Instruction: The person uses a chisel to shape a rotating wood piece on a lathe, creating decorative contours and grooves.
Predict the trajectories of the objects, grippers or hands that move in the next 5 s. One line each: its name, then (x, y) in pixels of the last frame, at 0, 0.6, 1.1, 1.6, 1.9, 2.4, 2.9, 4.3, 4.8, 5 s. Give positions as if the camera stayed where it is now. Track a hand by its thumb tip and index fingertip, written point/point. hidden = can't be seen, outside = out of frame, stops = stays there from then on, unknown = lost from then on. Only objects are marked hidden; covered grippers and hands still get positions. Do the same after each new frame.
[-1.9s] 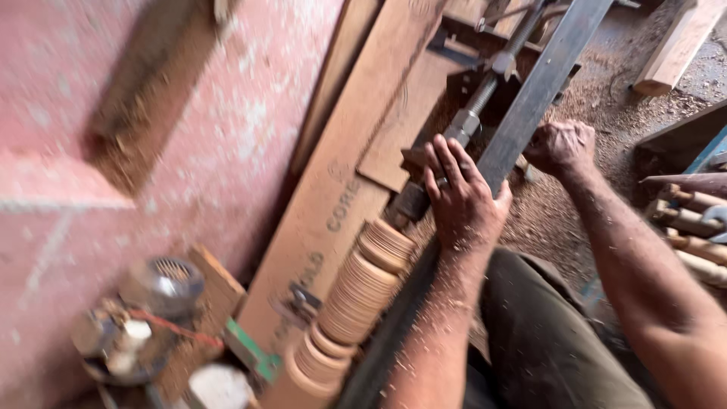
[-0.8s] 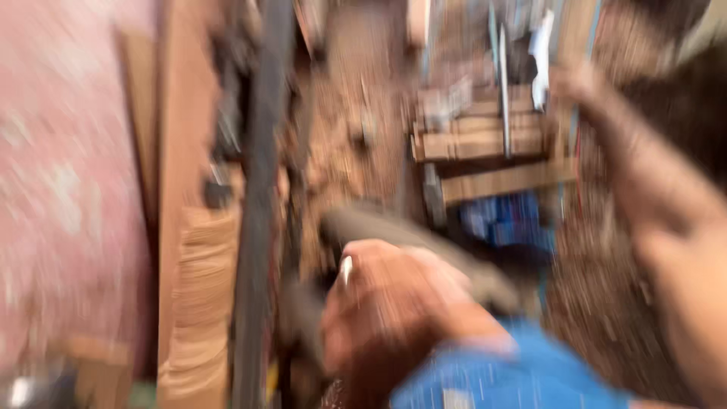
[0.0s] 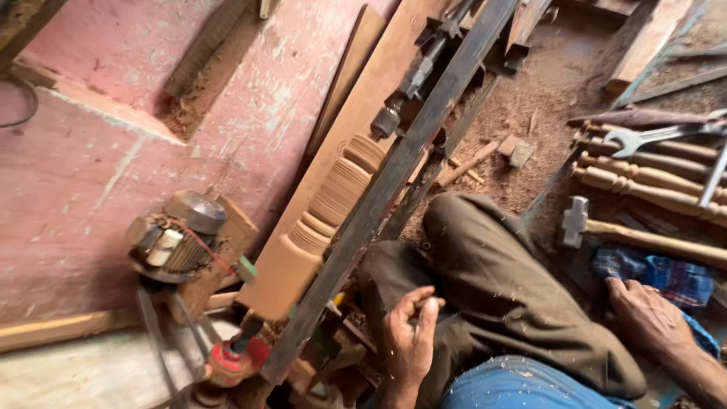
flat dark steel chisel: hidden (634, 299) (566, 256) (451, 205) (452, 176) (447, 188) (435, 198) (454, 181) (440, 201) (438, 211)
left hand: (429, 289)/(430, 280) (424, 282)/(430, 291) (504, 217)/(517, 213) (404, 168)/(421, 175) (405, 193)/(396, 164) (404, 183)/(401, 161) (394, 177)/(401, 158) (397, 179)/(406, 157) (401, 180)/(396, 160) (396, 185)/(399, 163)
right hand: (612, 298)/(614, 275) (626, 336)/(624, 310) (600, 300)/(609, 276) (498, 249)/(485, 205) (505, 205)/(488, 169) (493, 223)/(481, 190) (469, 242)/(462, 206) (501, 209)/(488, 185) (476, 242)/(469, 206) (466, 254)/(462, 216)

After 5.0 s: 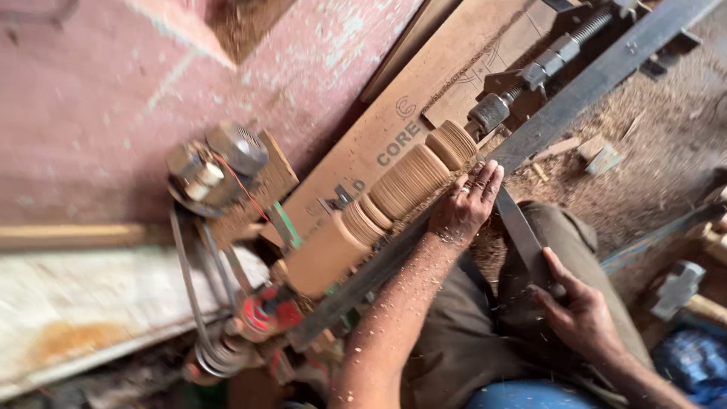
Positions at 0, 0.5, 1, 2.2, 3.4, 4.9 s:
flat dark steel chisel: (524, 237) (552, 212) (526, 233) (524, 212) (543, 207) (553, 199)
left hand: (482, 190)/(498, 168) (478, 189)/(502, 169) (477, 193)/(498, 168) (486, 196)/(487, 157) (489, 185)/(509, 158) (497, 178)/(504, 151)
right hand: (538, 294)/(549, 250) (598, 258)/(580, 220) (546, 289)/(548, 244) (549, 271)/(553, 228) (571, 272)/(573, 227) (597, 252)/(592, 212)

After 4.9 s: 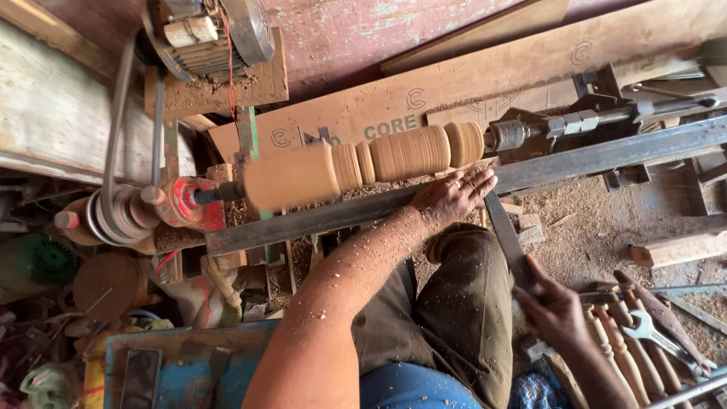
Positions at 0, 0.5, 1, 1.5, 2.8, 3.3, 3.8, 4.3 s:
flat dark steel chisel: (508, 237) (490, 244) (515, 237) (499, 234) (481, 248) (512, 227) (477, 242) (483, 233)
left hand: (475, 199)/(496, 179) (472, 198)/(497, 183) (473, 203)/(492, 186) (461, 183)/(487, 170) (463, 195)/(496, 185) (453, 190)/(483, 182) (443, 193)/(464, 182) (444, 188)/(470, 177)
right hand: (517, 293)/(528, 262) (484, 297)/(500, 266) (533, 295)/(537, 263) (509, 290)/(519, 258) (464, 301)/(483, 272) (527, 275)/(523, 239) (482, 300)/(492, 263) (493, 291)/(497, 265)

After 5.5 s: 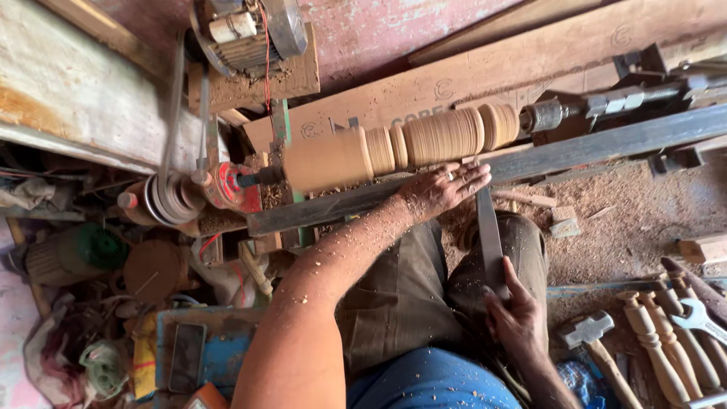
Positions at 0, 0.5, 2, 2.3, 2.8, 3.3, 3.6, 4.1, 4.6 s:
flat dark steel chisel: (490, 234) (490, 232) (479, 236) (477, 237) (485, 243) (494, 240) (517, 219) (491, 235) (533, 219)
left hand: (459, 184)/(489, 175) (470, 201)/(487, 172) (458, 208)/(493, 173) (454, 193)/(491, 175) (456, 188)/(492, 185) (454, 186)/(490, 180) (467, 175)/(485, 160) (470, 176)/(490, 167) (480, 193)/(500, 176)
right hand: (489, 296)/(506, 261) (492, 296)/(509, 257) (463, 288)/(491, 258) (460, 288)/(486, 259) (475, 306)/(500, 272) (489, 299)/(510, 262) (532, 273)/(540, 233) (483, 293)/(505, 257) (559, 274)/(564, 243)

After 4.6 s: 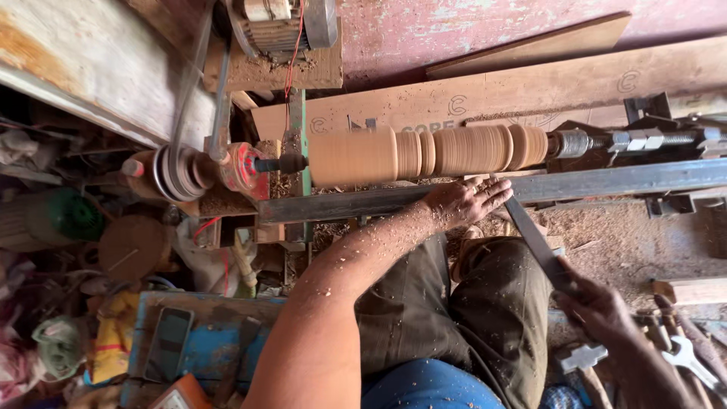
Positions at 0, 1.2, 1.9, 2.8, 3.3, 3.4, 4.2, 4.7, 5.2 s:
flat dark steel chisel: (534, 239) (528, 247) (496, 253) (484, 242) (517, 239) (514, 247) (502, 245) (479, 261) (496, 252)
left hand: (485, 208)/(507, 193) (484, 207)/(507, 195) (481, 225)/(502, 193) (486, 204)/(502, 185) (474, 207)/(486, 185) (471, 204)/(489, 192) (458, 206)/(484, 199) (459, 203)/(483, 197) (457, 200)/(479, 194)
right hand: (553, 295)/(559, 265) (552, 305)/(556, 271) (485, 307)/(504, 278) (466, 301)/(490, 277) (537, 290)/(540, 256) (526, 304)/(533, 275) (513, 302)/(516, 273) (471, 319)/(488, 283) (513, 307)/(514, 275)

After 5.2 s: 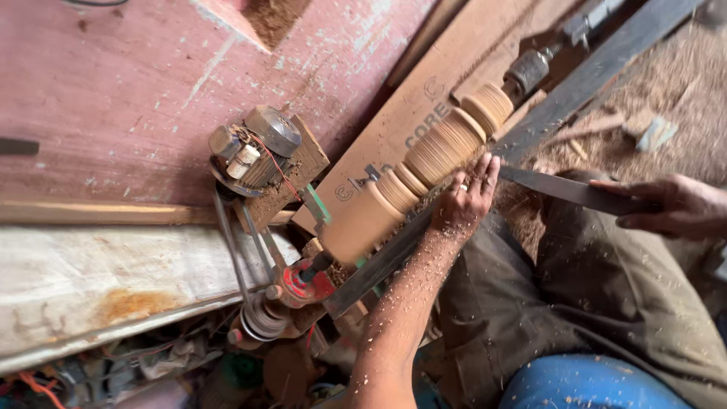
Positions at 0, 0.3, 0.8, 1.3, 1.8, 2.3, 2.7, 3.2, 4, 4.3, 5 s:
flat dark steel chisel: (562, 190) (549, 185) (539, 189) (546, 188) (567, 174) (541, 200) (562, 181) (531, 208) (538, 206) (515, 218) (538, 202)
left hand: (481, 176)/(494, 159) (479, 171)/(491, 151) (489, 172)/(505, 149) (499, 171)/(505, 147) (502, 167)/(514, 142) (490, 168)/(509, 144) (491, 168)/(510, 144) (479, 179)/(492, 151) (468, 183)/(492, 155) stops
right hand: (632, 225)/(609, 192) (606, 236)/(591, 199) (578, 244)/(576, 198) (593, 237)/(584, 202) (625, 216)/(609, 182) (563, 257)/(565, 210) (615, 232)/(597, 190) (557, 264)/(558, 219) (578, 260)/(571, 215) (535, 280)/(541, 236) (590, 257)/(572, 215)

